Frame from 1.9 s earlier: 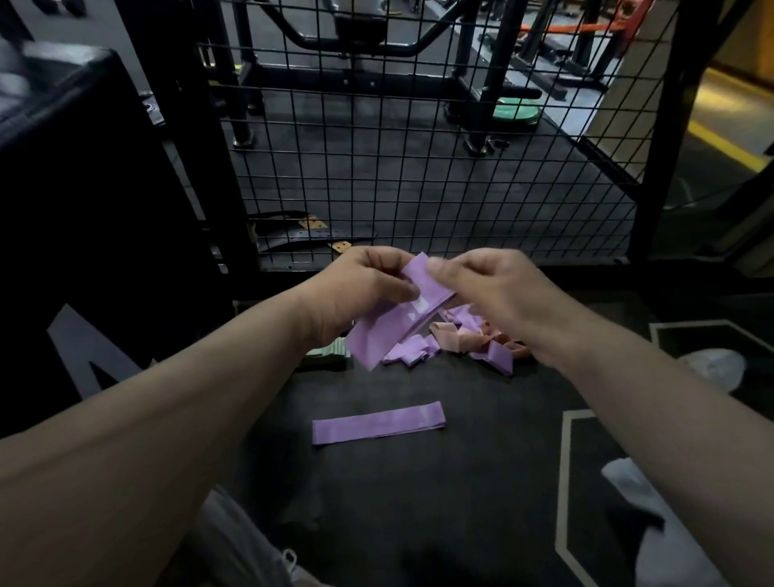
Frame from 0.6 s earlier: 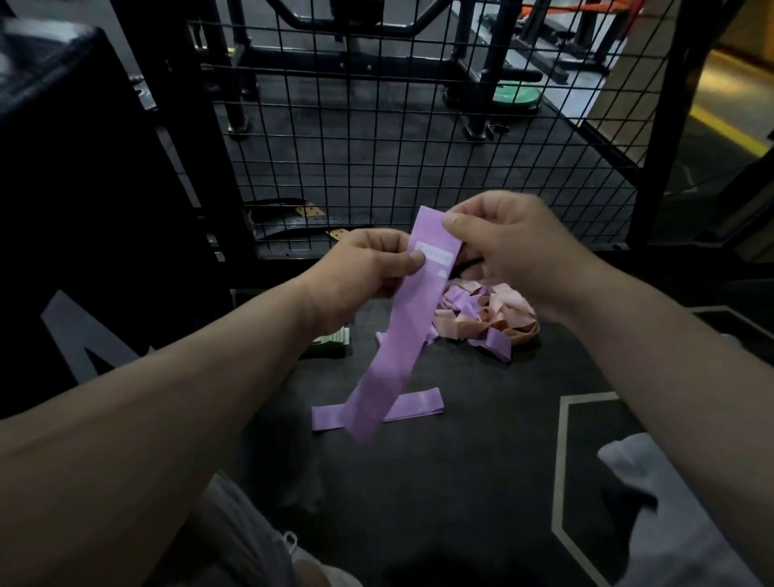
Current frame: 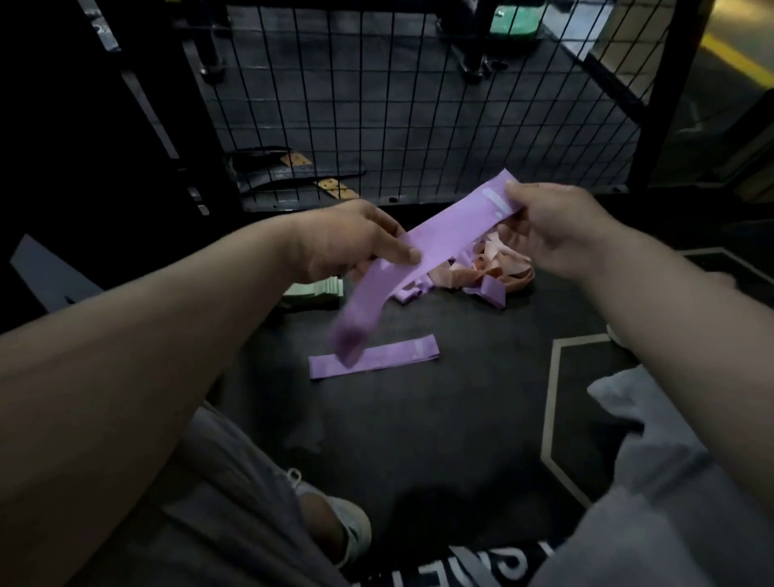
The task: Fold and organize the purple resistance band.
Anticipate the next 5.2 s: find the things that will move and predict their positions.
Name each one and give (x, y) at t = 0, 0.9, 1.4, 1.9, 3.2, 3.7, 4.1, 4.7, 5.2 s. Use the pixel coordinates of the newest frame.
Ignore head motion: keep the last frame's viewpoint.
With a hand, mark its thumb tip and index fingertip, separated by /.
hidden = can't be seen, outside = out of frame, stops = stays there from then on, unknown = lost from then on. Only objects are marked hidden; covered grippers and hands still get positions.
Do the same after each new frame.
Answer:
purple resistance band: (414, 252) (403, 281) (384, 332) (380, 361) (379, 365) (375, 368) (380, 367) (383, 360) (383, 360)
purple resistance band: (490, 290) (490, 290) (490, 290) (490, 290) (490, 290) (490, 290) (490, 290) (481, 288) (494, 251)
left hand: (420, 265)/(414, 265) (322, 271)/(314, 263) (314, 338)/(315, 330) (317, 356)/(323, 353) (319, 360)/(303, 355) (315, 368)/(309, 369) (328, 350)/(310, 349) (396, 310)/(391, 306) (426, 278)/(426, 271)
right hand: (502, 183)/(491, 191) (484, 276)/(481, 274) (447, 319)/(447, 317) (434, 341)/(437, 343) (435, 345)/(444, 344) (436, 351)/(439, 350) (463, 319)/(471, 306) (478, 299)/(483, 291) (509, 223)/(512, 212)

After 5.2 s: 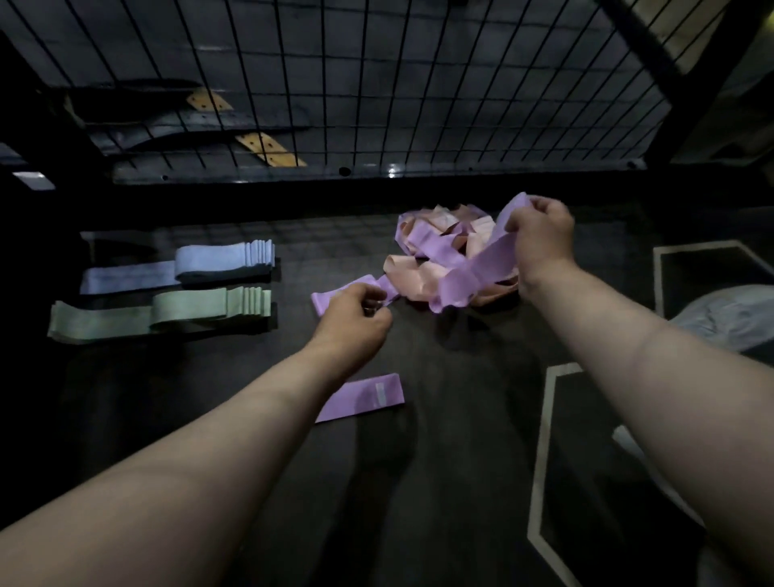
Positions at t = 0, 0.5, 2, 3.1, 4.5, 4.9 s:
purple resistance band: (484, 263) (506, 188) (193, 460) (593, 178) (377, 467) (282, 442)
left hand: (381, 309)/(383, 293) (447, 238)/(448, 140) (215, 435)/(406, 164) (239, 380)/(242, 327) (306, 403)/(311, 371) (323, 404)/(306, 403)
right hand: (511, 224)/(517, 205) (561, 135)/(527, 57) unknown

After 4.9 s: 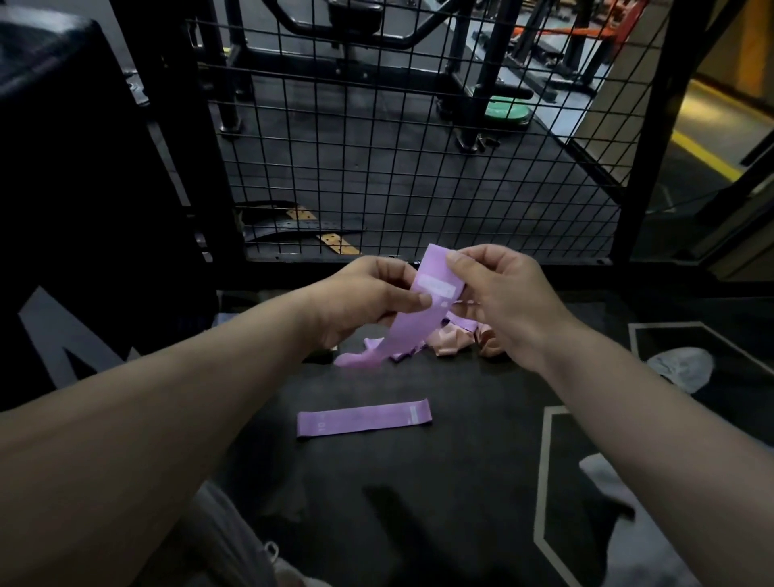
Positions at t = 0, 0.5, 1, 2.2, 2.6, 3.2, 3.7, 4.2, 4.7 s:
purple resistance band: (409, 324) (404, 334) (424, 309) (379, 361) (370, 391) (368, 414) (372, 415) (369, 415) (366, 416)
left hand: (426, 304)/(425, 298) (433, 304)/(439, 304) (435, 320)/(431, 322) (301, 361)/(299, 355) (300, 394)/(300, 391) (305, 413)/(300, 414) (328, 430)/(326, 399) (321, 420)/(313, 401) (304, 415)/(291, 415)
right hand: (449, 256)/(444, 267) (454, 248)/(445, 261) (499, 235)/(488, 245) (455, 351)/(454, 348) (436, 382)/(437, 380) (429, 404)/(430, 401) (425, 427)/(416, 393) (419, 409)/(428, 394) (422, 411)/(433, 395)

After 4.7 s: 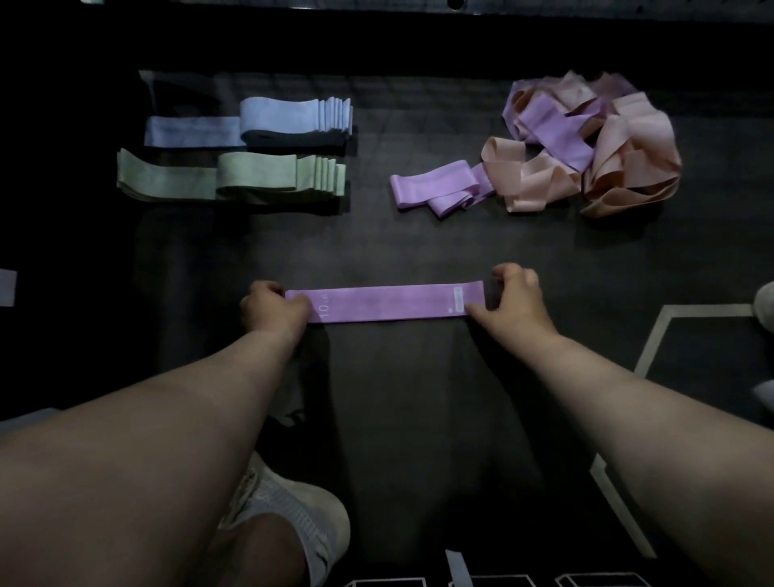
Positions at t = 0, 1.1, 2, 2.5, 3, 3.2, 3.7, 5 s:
purple resistance band: (440, 186) (441, 181) outside hidden hidden hidden hidden hidden
left hand: (295, 294)/(278, 290) (366, 234)/(356, 210) (576, 135)/(573, 47) unknown
right hand: (471, 303)/(491, 277) (399, 219)/(393, 194) unknown

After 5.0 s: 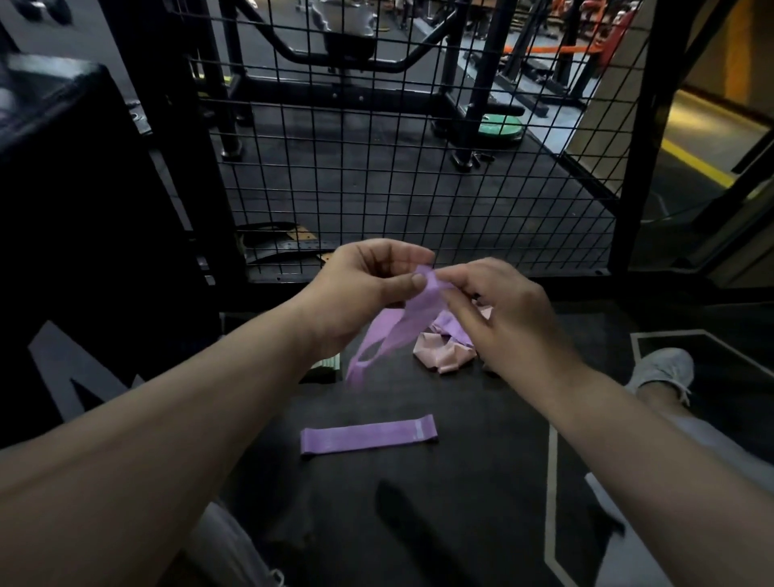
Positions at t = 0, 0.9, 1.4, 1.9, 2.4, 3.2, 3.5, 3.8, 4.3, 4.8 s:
purple resistance band: (397, 324) (421, 302) (456, 301) (435, 333) (382, 403) (375, 426) stops
left hand: (421, 285)/(429, 263) (434, 321)/(431, 309) (425, 353)/(418, 348) (345, 339)/(337, 338) (309, 405)/(307, 403) (315, 435)/(315, 433) (312, 434)/(301, 430) (324, 447)/(326, 417) (327, 439)/(323, 425) (313, 431)/(297, 423)
right hand: (444, 293)/(441, 276) (461, 234)/(459, 249) (566, 210)/(551, 221) (534, 297)/(529, 306) (448, 391)/(450, 398) (430, 416)/(435, 420) (426, 421)/(436, 406) (424, 444)/(414, 415) (421, 431)/(430, 409) (425, 426)/(435, 410)

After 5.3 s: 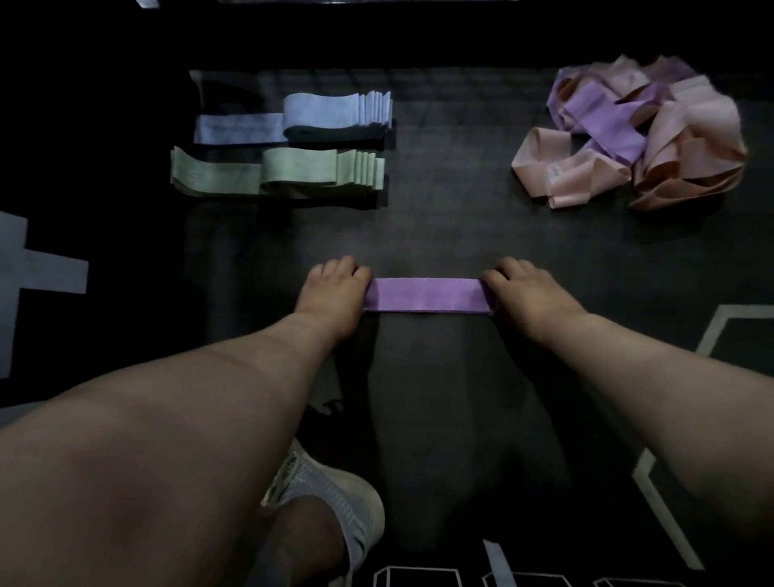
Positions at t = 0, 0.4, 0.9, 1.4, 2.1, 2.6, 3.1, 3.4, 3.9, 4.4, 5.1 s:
purple resistance band: (427, 294) (428, 293) (442, 290) (432, 290) (435, 294) (427, 295) (444, 300) stops
purple resistance band: (606, 120) (606, 120) (606, 120) (606, 120) (606, 120) (606, 120) (593, 122) (596, 131) (598, 107) (660, 114) outside
left hand: (364, 295)/(366, 273) (381, 300)/(380, 284) (363, 294)/(360, 275) (338, 284)/(329, 272) (363, 298)/(357, 269) (337, 298)/(326, 282) (464, 224)/(459, 201) (545, 188)/(543, 178) (609, 149)/(605, 92) outside unknown
right hand: (491, 304)/(486, 280) (480, 317)/(478, 301) (515, 294)/(509, 286) (525, 291)/(534, 290) (498, 315)/(513, 271) (515, 297)/(527, 292) (588, 167)/(590, 148) (593, 153)/(603, 145) (637, 96)/(661, 55) (685, 34)/(650, 71) (766, 35)/outside

